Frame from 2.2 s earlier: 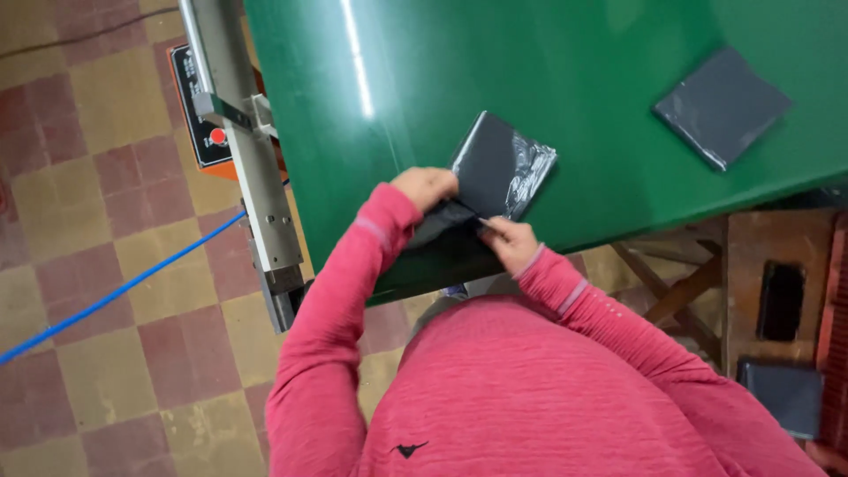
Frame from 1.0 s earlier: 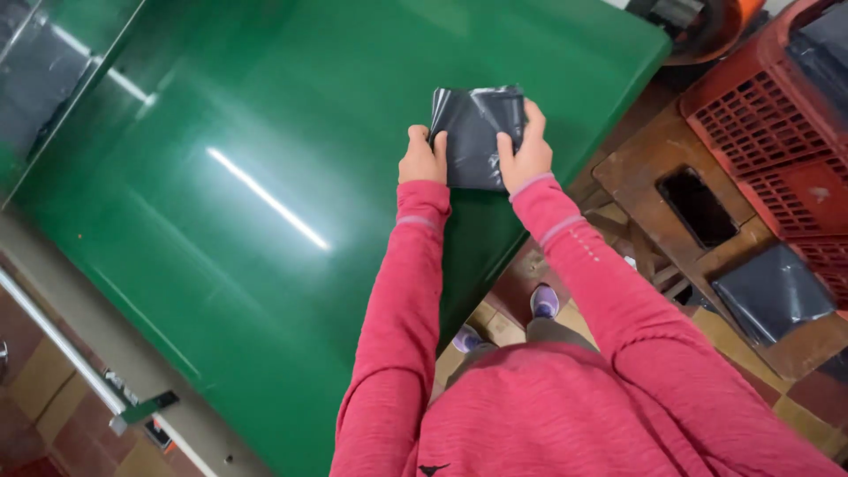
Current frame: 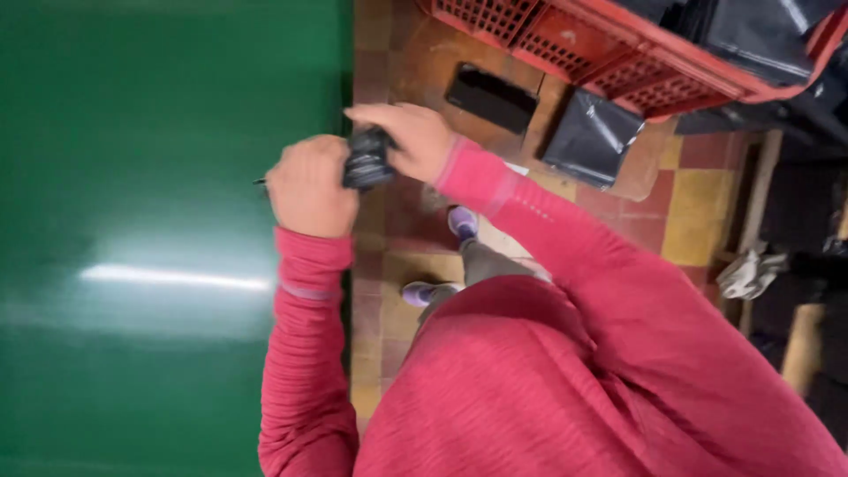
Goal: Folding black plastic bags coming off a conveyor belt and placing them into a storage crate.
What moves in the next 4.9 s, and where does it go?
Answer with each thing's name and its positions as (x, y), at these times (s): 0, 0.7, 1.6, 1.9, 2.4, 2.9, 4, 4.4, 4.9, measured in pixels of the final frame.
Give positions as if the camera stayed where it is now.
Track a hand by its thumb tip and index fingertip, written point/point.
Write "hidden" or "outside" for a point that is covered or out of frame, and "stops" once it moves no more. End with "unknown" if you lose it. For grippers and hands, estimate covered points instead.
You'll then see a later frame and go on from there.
black plastic bag: (363, 158) (597, 101) (571, 194) (571, 194) hidden hidden hidden hidden hidden
black plastic bag: (363, 167) (589, 112) hidden hidden hidden hidden hidden hidden hidden
black plastic bag: hidden hidden (169, 152) (171, 167) (116, 128) (75, 105) (56, 101) (140, 113) (140, 151)
left hand: (342, 169)/(338, 151) (438, 224)/(429, 207) (336, 260)/(300, 234) (307, 240)/(298, 229) (62, 185)/(62, 189) (37, 149)/outside (175, 195)/(171, 197) (112, 141)/(140, 156) (133, 164)/(115, 170)
right hand: (389, 148)/(353, 105) (612, 113)/(615, 108) (397, 189)/(389, 182) (410, 158)/(407, 130) (146, 29)/(137, 1) (61, 36)/(31, 12) (165, 174)/(115, 166) (221, 109)/(210, 107) (295, 144)/(298, 135)

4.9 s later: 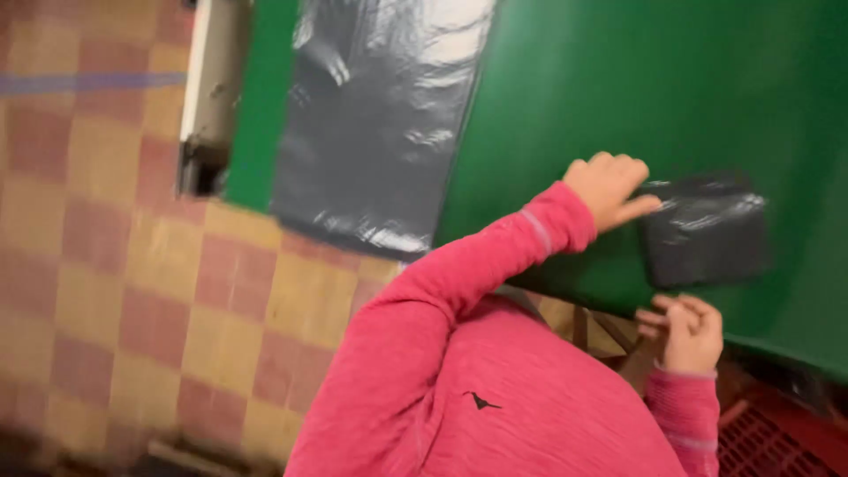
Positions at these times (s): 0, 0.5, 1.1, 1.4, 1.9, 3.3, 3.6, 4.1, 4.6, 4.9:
black plastic bag: (378, 106) (378, 106) (375, 162) (358, 157) (334, 160) (377, 92) (354, 100) (409, 169) (397, 187) (541, 233)
left hand: (649, 207)/(632, 180) (315, 271)/(307, 266) (317, 272)/(318, 268) (318, 281)/(316, 264) (233, 236)/(254, 215) (263, 51)/(315, 52) (299, 148)/(273, 103) (355, 153)/(363, 167) (367, 173)/(351, 167) (510, 212)/(501, 203)
right hand: (667, 302)/(667, 292) (473, 246)/(462, 237) (452, 244)/(461, 239) (434, 264)/(455, 248) (454, 214)/(433, 208) (428, 99)/(420, 92) (413, 136)/(404, 122) (383, 231)/(369, 216) (421, 206)/(421, 201) (562, 250)/(597, 254)

